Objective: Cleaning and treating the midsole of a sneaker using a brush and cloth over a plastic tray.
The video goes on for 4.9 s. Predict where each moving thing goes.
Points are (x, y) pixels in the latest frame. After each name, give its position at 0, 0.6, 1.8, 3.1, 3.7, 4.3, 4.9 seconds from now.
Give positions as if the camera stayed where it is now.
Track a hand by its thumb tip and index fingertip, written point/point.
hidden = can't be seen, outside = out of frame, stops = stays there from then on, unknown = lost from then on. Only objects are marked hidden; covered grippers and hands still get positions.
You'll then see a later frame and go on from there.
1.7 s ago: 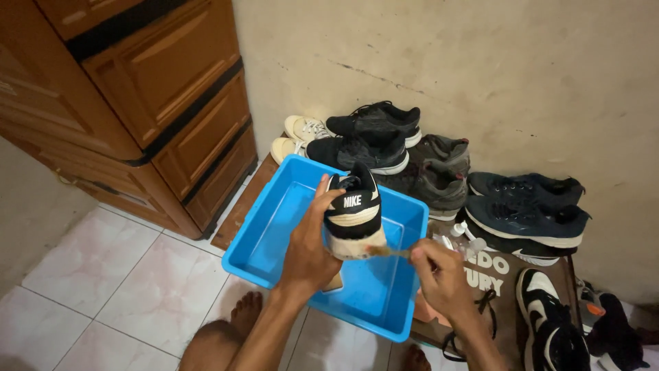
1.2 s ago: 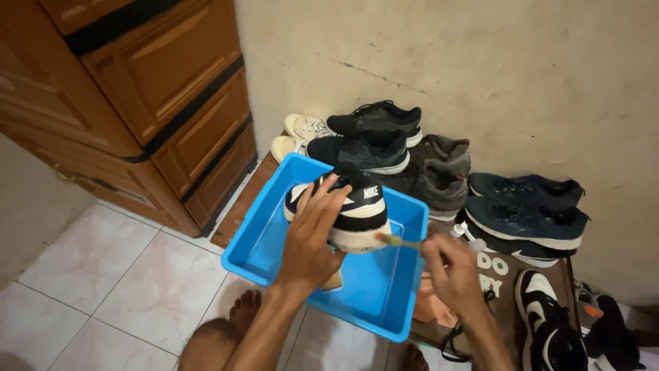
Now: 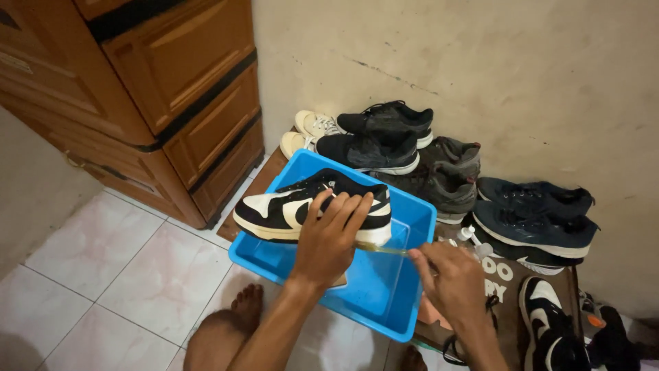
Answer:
black and white Nike sneaker: (314, 210) (316, 212) (353, 212) (374, 218) (375, 218) (360, 215) (320, 212)
yellow-green toothbrush: (395, 251) (401, 247) (410, 255) (423, 254) (419, 259) (413, 258) (401, 252)
left hand: (357, 221)/(369, 193) (356, 225)/(373, 198) (371, 242)/(373, 200) (373, 253)/(368, 202) (380, 254)/(365, 199) (365, 243)/(373, 201) (354, 230)/(374, 199)
right hand: (413, 252)/(418, 256) (425, 249)/(430, 255) (427, 254)/(431, 264) (436, 251)/(436, 266) (426, 253)/(422, 269) (433, 253)/(434, 266) (422, 253)/(429, 256)

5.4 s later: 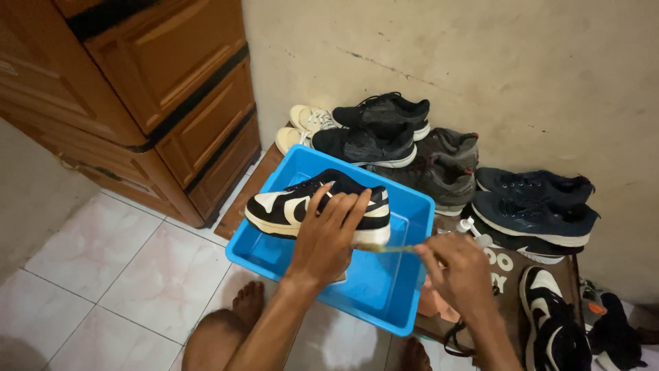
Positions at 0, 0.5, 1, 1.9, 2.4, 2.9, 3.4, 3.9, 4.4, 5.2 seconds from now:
black and white Nike sneaker: (319, 208) (340, 204) (363, 203) (362, 205) (358, 204) (354, 201) (318, 203) (315, 205) (314, 206) (343, 202)
yellow-green toothbrush: (397, 249) (404, 249) (406, 245) (408, 239) (405, 234) (414, 230) (408, 237) (402, 243) (398, 246) (414, 245)
left hand: (353, 228)/(369, 191) (353, 230)/(362, 190) (364, 233)/(350, 186) (372, 231)/(342, 184) (368, 229)/(336, 184) (358, 225)/(345, 178) (347, 219)/(360, 183) (348, 217)/(369, 186) (349, 221)/(369, 188) (352, 223)/(357, 187)
right hand: (420, 248)/(423, 253) (422, 247)/(424, 257) (422, 244)/(420, 254) (417, 247)/(411, 265) (412, 239)/(407, 259) (426, 233)/(421, 252) (428, 240)/(429, 245) (424, 245)/(430, 251) (419, 248)/(426, 250) (433, 242)/(433, 255)

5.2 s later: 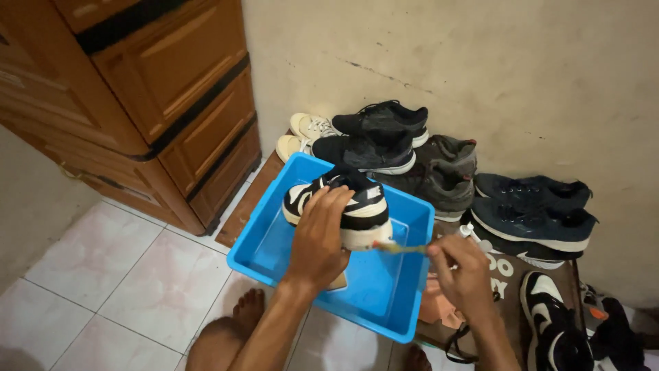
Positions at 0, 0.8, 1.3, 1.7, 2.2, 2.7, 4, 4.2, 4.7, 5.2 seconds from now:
black and white Nike sneaker: (340, 208) (349, 210) (329, 209) (320, 209) (313, 211) (326, 208) (355, 212) (356, 212) (354, 209) (327, 205)
yellow-green toothbrush: (411, 249) (409, 251) (398, 253) (408, 244) (394, 248) (400, 250) (410, 251) (429, 235) (413, 236) (412, 241)
left hand: (350, 229)/(354, 193) (351, 238)/(353, 195) (340, 228)/(362, 196) (347, 227)/(365, 196) (347, 223)/(362, 194) (347, 227)/(357, 192) (365, 242)/(341, 199) (364, 242)/(341, 200) (367, 239)/(343, 193) (352, 226)/(356, 193)
right hand: (429, 246)/(430, 259) (428, 251)/(427, 259) (414, 253)/(419, 259) (427, 246)/(434, 254) (414, 250)/(421, 251) (417, 249)/(423, 254) (417, 247)/(412, 267) (441, 238)/(431, 259) (422, 240)/(415, 260) (425, 242)/(424, 257)

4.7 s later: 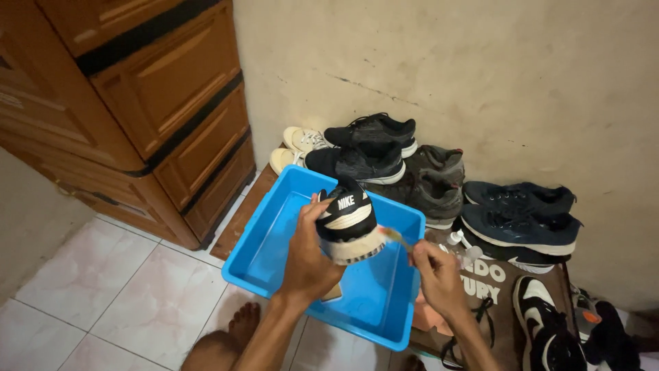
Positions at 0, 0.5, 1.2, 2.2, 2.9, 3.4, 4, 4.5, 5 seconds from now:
black and white Nike sneaker: (346, 220) (319, 216) (306, 223) (340, 221) (346, 220) (345, 219) (343, 215) (309, 217) (303, 221)
yellow-green toothbrush: (406, 244) (405, 249) (389, 259) (399, 259) (409, 242) (399, 247) (390, 241) (394, 244) (396, 252)
left hand: (360, 248)/(334, 204) (344, 237)/(347, 204) (342, 238)/(356, 206) (348, 249)/(343, 207) (353, 252)/(339, 206) (354, 248)/(333, 208) (347, 246)/(330, 206) (335, 236)/(336, 197) (336, 234)/(341, 197)
right hand: (415, 247)/(409, 267) (417, 249)/(417, 264) (408, 260)/(413, 261) (410, 256)/(411, 269) (419, 244)/(414, 260) (406, 248)/(403, 272) (401, 248)/(396, 274) (404, 254)/(397, 278) (409, 258)/(404, 263)

